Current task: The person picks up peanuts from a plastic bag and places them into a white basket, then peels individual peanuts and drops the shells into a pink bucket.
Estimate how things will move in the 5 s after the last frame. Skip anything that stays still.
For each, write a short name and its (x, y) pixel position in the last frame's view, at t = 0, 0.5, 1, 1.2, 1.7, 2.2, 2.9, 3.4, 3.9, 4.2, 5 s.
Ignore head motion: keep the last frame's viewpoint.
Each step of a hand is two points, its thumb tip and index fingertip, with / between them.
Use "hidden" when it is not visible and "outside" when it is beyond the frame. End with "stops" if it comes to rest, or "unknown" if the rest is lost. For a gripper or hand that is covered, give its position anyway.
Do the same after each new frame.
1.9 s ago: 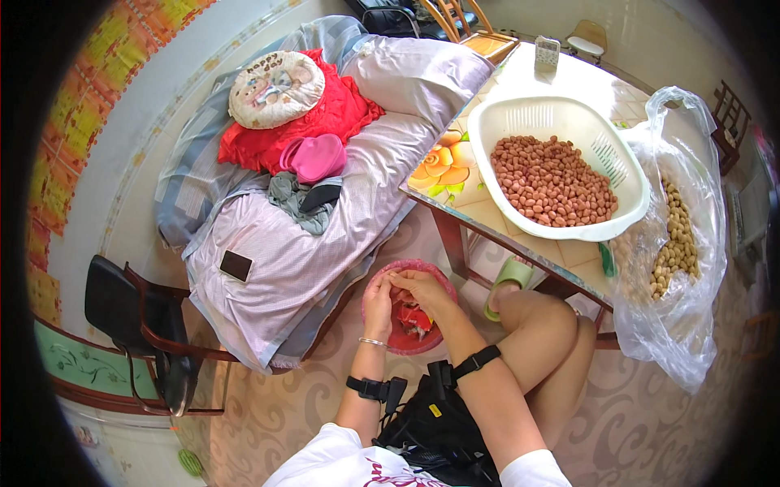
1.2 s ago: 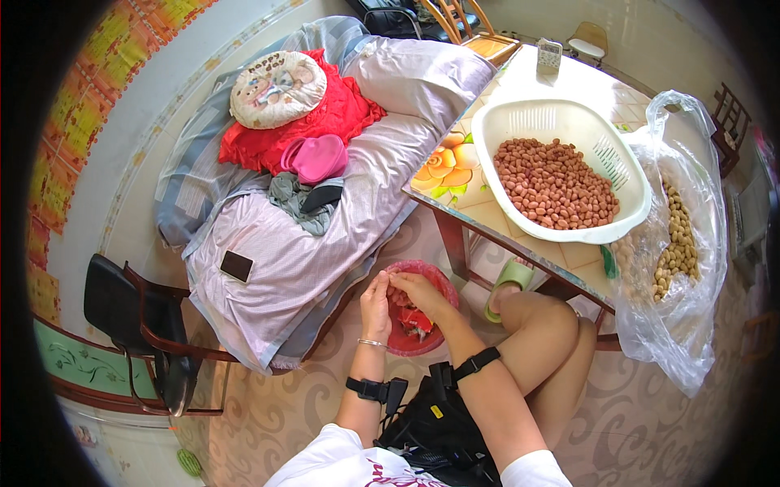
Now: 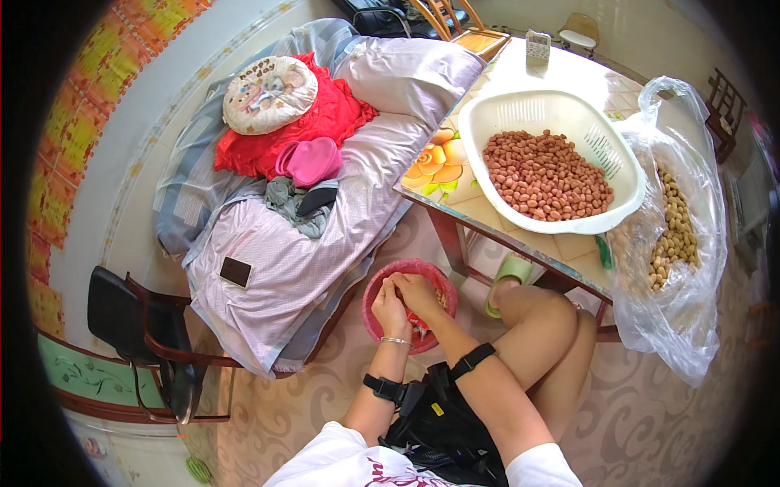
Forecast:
peanut: hidden hidden hidden hidden hidden hidden (389, 296) (386, 299) (371, 288) (375, 279) (488, 156)
left hand: (385, 278)/(396, 275) (386, 286)/(396, 283) (396, 288)/(400, 276) (400, 287)/(404, 281) (400, 288)/(406, 285) (400, 288)/(406, 284) (384, 297)/(389, 288) (385, 294)/(388, 286) (362, 283)/(369, 273) (366, 269)/(374, 258) (492, 142)/(526, 159)
right hand: (397, 275)/(395, 282) (393, 286)/(388, 289) (402, 280)/(405, 290) (401, 290)/(406, 293) (404, 292)/(409, 297) (402, 287)/(407, 293) (391, 300)/(395, 302) (390, 296)/(398, 298) (399, 293)/(410, 296) (403, 304)/(413, 303) (405, 303)/(405, 301)

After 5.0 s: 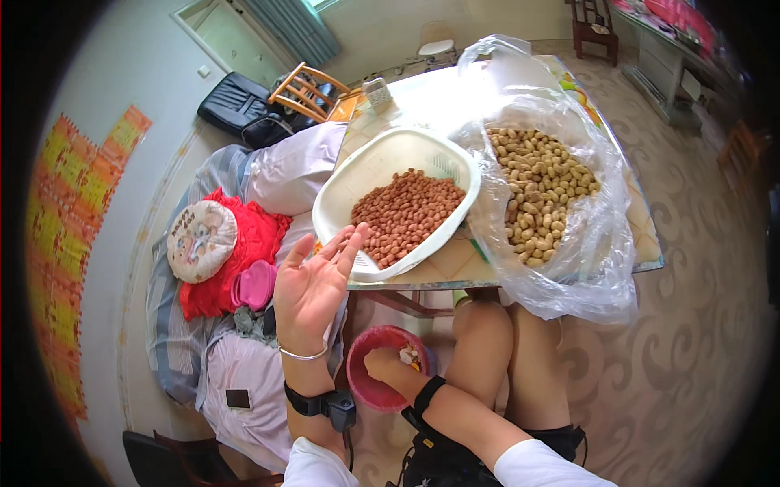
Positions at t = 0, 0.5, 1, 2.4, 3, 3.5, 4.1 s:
peanut: hidden hidden hidden (428, 328) (343, 367) (348, 365) (338, 353)
left hand: (311, 238)/(355, 227) (321, 229)/(354, 216) (516, 241)/(522, 233) (423, 330)/(421, 320) (345, 370)/(341, 365) (347, 368)/(345, 362) (335, 354)/(346, 347)
right hand: (373, 368)/(375, 367) (369, 369)/(372, 369) (370, 365)/(373, 365) (366, 368)/(370, 368) (346, 360)/(351, 368) (351, 365)/(354, 364) (336, 357)/(337, 364)

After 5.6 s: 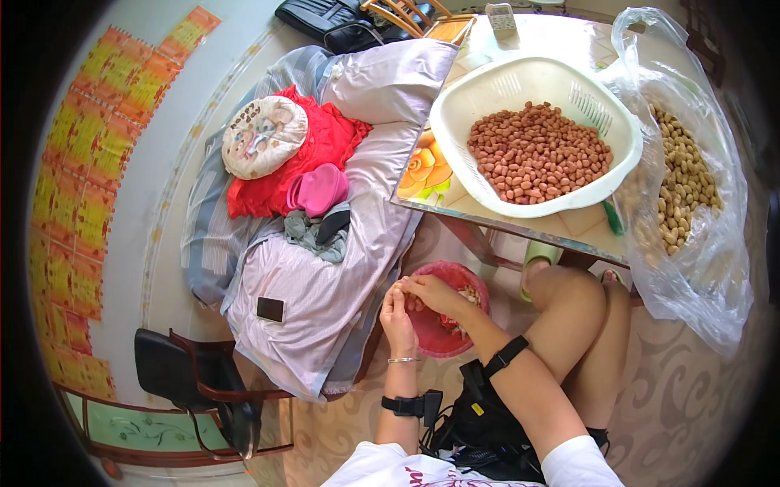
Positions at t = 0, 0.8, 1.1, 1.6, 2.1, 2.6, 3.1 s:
peanut: (401, 284) (408, 289) (411, 292) (417, 298) hidden hidden hidden
left hand: (396, 289)/(406, 281) (404, 293)/(411, 287) (409, 297)/(414, 292) (414, 301)/(422, 295) (425, 301)/(425, 292) (430, 304)/(432, 297) (427, 306)/(435, 300)
right hand: (402, 282)/(401, 295) (413, 286)/(417, 295) (416, 287)/(420, 297) (420, 284)/(428, 296) (416, 290)/(430, 295) (421, 297)/(433, 298) (426, 301)/(435, 299)

